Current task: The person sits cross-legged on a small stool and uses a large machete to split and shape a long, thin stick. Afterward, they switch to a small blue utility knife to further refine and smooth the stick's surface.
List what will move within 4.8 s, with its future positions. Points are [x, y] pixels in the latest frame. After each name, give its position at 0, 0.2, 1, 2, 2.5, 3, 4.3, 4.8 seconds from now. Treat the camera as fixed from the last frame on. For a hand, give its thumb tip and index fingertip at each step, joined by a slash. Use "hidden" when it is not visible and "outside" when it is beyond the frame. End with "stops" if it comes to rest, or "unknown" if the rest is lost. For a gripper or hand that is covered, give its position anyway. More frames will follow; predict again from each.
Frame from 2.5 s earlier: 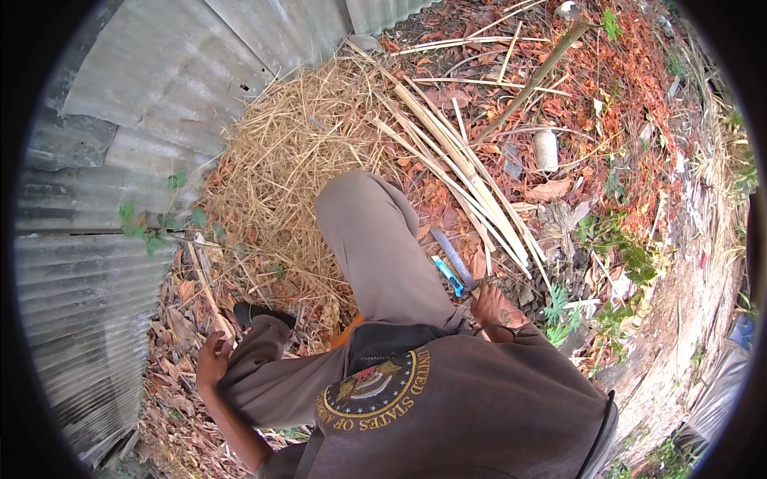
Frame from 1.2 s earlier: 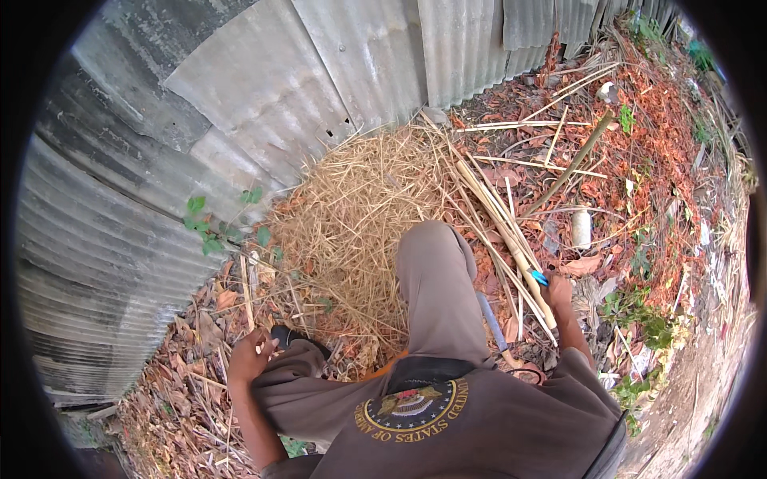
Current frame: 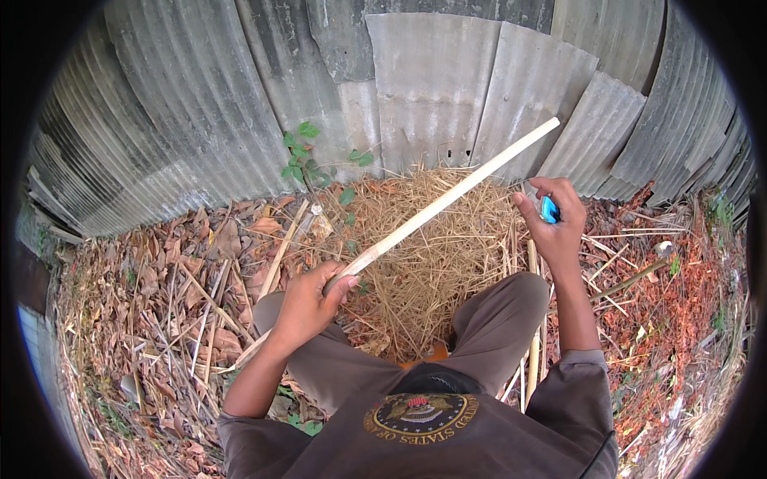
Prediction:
blue utility knife: [549, 211] [501, 207] [463, 183] [412, 233] [410, 240] [426, 205] hidden [412, 231]
long pale bamboo stick: [386, 245] [411, 257] [384, 209] [386, 223] [385, 222] [391, 224] [401, 236] [372, 225]
left hand: [352, 281]/[346, 281] [370, 304]/[365, 305] [377, 222]/[392, 232] [388, 239]/[397, 240] [387, 250]/[396, 252] [398, 261]/[405, 259] [396, 313]/[404, 317] [374, 256]/[386, 258]
right hand: [510, 202]/[524, 184] [472, 194]/[467, 201] [459, 166]/[457, 176] [401, 245]/[428, 234] [397, 255]/[428, 238] [410, 218]/[443, 215] [506, 164]/[520, 183] [397, 239]/[426, 233]

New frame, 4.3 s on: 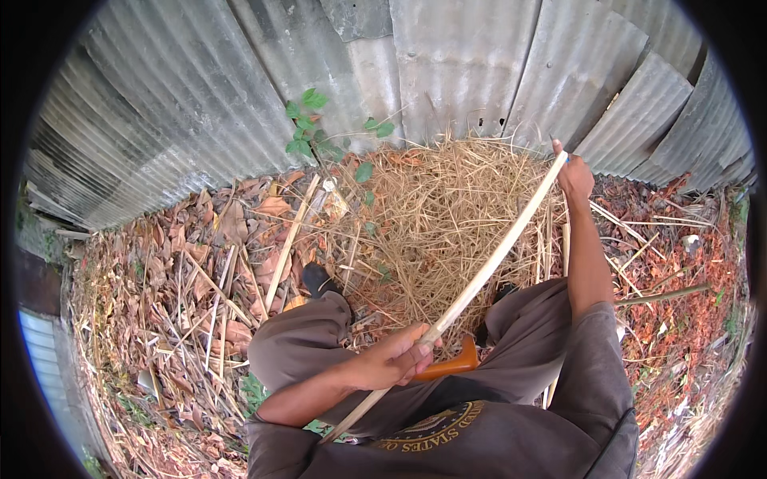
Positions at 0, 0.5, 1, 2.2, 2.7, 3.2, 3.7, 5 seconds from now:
blue utility knife: hidden [448, 235] [439, 250] [478, 186] [459, 218] [436, 257] [438, 250] [535, 153]
long pale bamboo stick: [461, 304] [407, 247] [417, 245] [436, 262] [491, 300] [409, 244] [414, 246] [464, 288]
left hand: [430, 345]/[438, 344] [403, 274]/[417, 273] [413, 269]/[426, 272] [426, 293]/[436, 296] [440, 346]/[452, 350] [398, 284]/[414, 284] [407, 281]/[420, 284] [444, 340]/[452, 338]
right hand: [553, 146]/[565, 167] [431, 247]/[465, 235] [425, 274]/[461, 247] [456, 199]/[489, 200] [557, 133]/[565, 164] [419, 278]/[458, 257] [424, 275]/[460, 246] [519, 148]/[537, 172]

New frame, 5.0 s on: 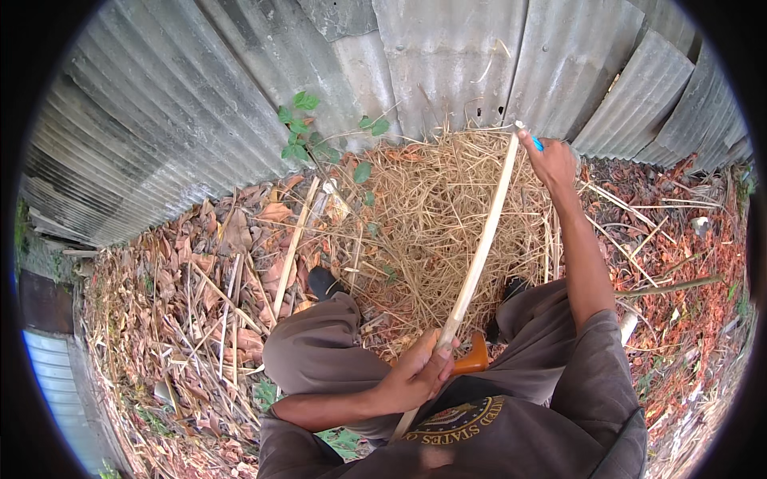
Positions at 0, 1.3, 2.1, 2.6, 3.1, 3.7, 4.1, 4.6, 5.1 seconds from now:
blue utility knife: [536, 143] [460, 237] [480, 196] [548, 149] [515, 188] [452, 254] [460, 235] [462, 231] [455, 261]
long pale bamboo stick: [465, 293] [429, 264] [439, 267] [477, 291] [415, 253] [429, 244] [433, 256] [435, 258] [431, 274]
left hand: [446, 348]/[455, 345] [414, 302]/[430, 314] [425, 307]/[437, 319] [448, 356]/[454, 364] [410, 298]/[428, 291] [425, 300]/[431, 277] [433, 306]/[429, 276] [439, 319]/[433, 285] [432, 321]/[427, 288]
right hand: [518, 138]/[538, 162] [437, 256]/[476, 248] [453, 216]/[491, 214] [530, 138]/[549, 165] [517, 227]/[551, 226] [436, 280]/[475, 253] [441, 261]/[481, 236] [450, 241]/[489, 222] [441, 278]/[480, 256]

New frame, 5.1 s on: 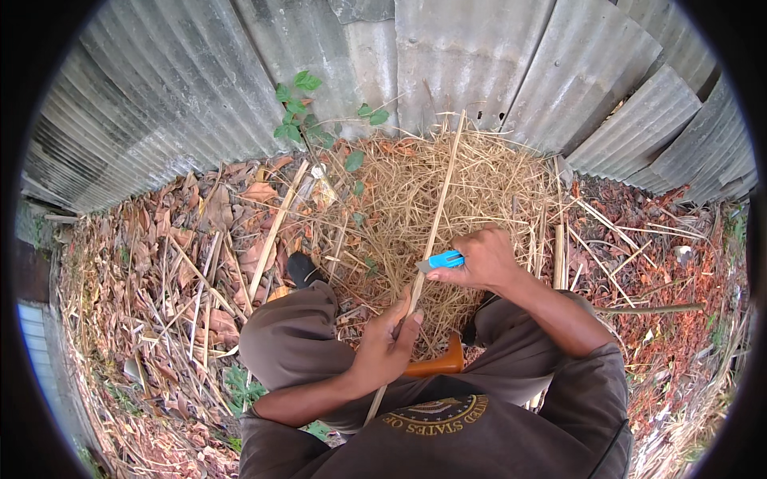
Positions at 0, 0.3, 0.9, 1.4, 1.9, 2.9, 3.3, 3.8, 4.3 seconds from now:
blue utility knife: [446, 260] [504, 177] [483, 196] [445, 255] [467, 212] [536, 161] [502, 196] [436, 260] [431, 270]
long pale bamboo stick: [422, 271] [451, 274] [420, 252] [420, 244] [436, 255] [468, 285] [487, 301] [415, 242] [412, 251]
left hand: [419, 319]/[416, 284] [430, 345]/[430, 310] [409, 310]/[415, 282] [411, 296]/[414, 268] [424, 301]/[434, 284] [435, 356]/[445, 328] [433, 362]/[448, 337] [395, 298]/[406, 273] [397, 298]/[408, 276]
right hand: [431, 276]/[471, 258] [486, 177]/[515, 195] [467, 196]/[492, 208] [425, 278]/[465, 257] [446, 224]/[485, 219] [524, 155]/[542, 173] [584, 150]/[586, 179] [417, 282]/[458, 260] [414, 293]/[455, 273]

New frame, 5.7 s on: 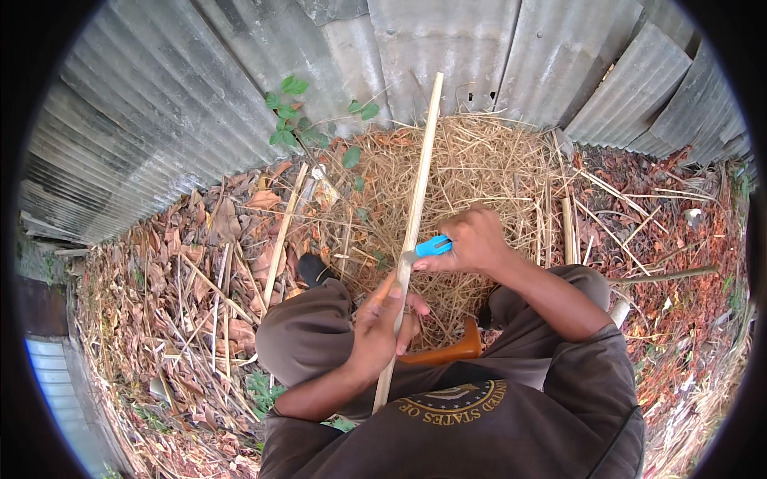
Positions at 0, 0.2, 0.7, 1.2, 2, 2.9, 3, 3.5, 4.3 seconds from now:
blue utility knife: [433, 247] [436, 238] [453, 205] [465, 187] [552, 129] [460, 181] [452, 195] [437, 213] [463, 165]
long pale bamboo stick: [410, 244] [411, 245] [420, 246] [428, 248] [479, 279] [425, 219] [415, 221] [407, 237] [426, 246]
left hand: [395, 286]/[410, 265] [400, 285]/[413, 264] [401, 295]/[413, 271] [410, 303]/[426, 281] [445, 340]/[465, 318] [419, 236]/[438, 226] [412, 238]/[431, 227] [412, 256]/[420, 239] [430, 273]/[434, 249]
right hand: [418, 273]/[459, 246] [422, 266]/[461, 238] [431, 223]/[470, 220] [447, 195]/[482, 189] [540, 125]/[561, 139] [438, 202]/[474, 188] [429, 215]/[468, 198] [420, 229]/[458, 210] [441, 180]/[478, 176]

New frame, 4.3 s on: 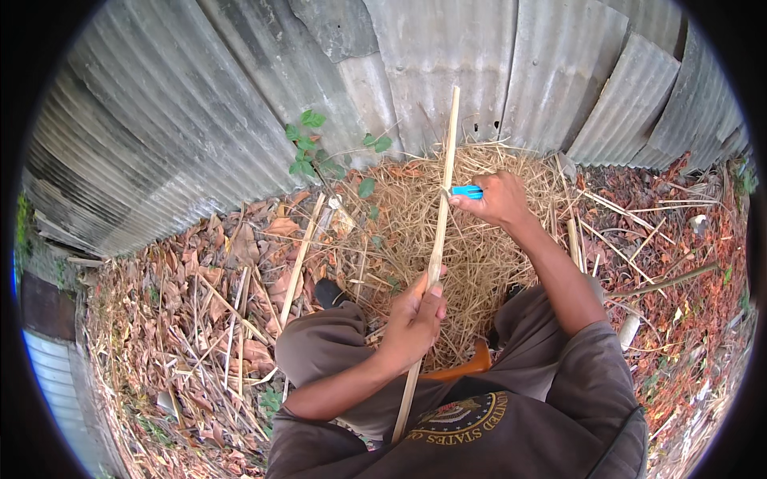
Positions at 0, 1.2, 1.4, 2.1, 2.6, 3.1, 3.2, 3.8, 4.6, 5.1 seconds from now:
blue utility knife: [467, 192] [472, 216] [447, 257] [447, 245] [466, 207] [487, 179] [509, 162] [489, 193] [502, 174] [536, 160]
long pale bamboo stick: [435, 263] [422, 249] [417, 250] [418, 256] [432, 262] [446, 271] [461, 278] [449, 275] [456, 280] [472, 298]
left hand: [438, 287]/[443, 267] [413, 291]/[423, 271] [412, 287]/[418, 266] [416, 290]/[421, 267] [428, 302]/[429, 275] [440, 315]/[442, 288] [449, 325]/[452, 296] [438, 330]/[438, 296] [446, 334]/[448, 303] [454, 351]/[460, 319]
right hand: [448, 205]/[482, 201] [454, 226]/[486, 225] [431, 280]/[469, 257] [432, 265]/[465, 241] [447, 220]/[481, 212] [470, 179]/[502, 190] [485, 168]/[514, 183] [470, 197]/[502, 210] [483, 178]/[510, 186] [522, 158]/[544, 170]

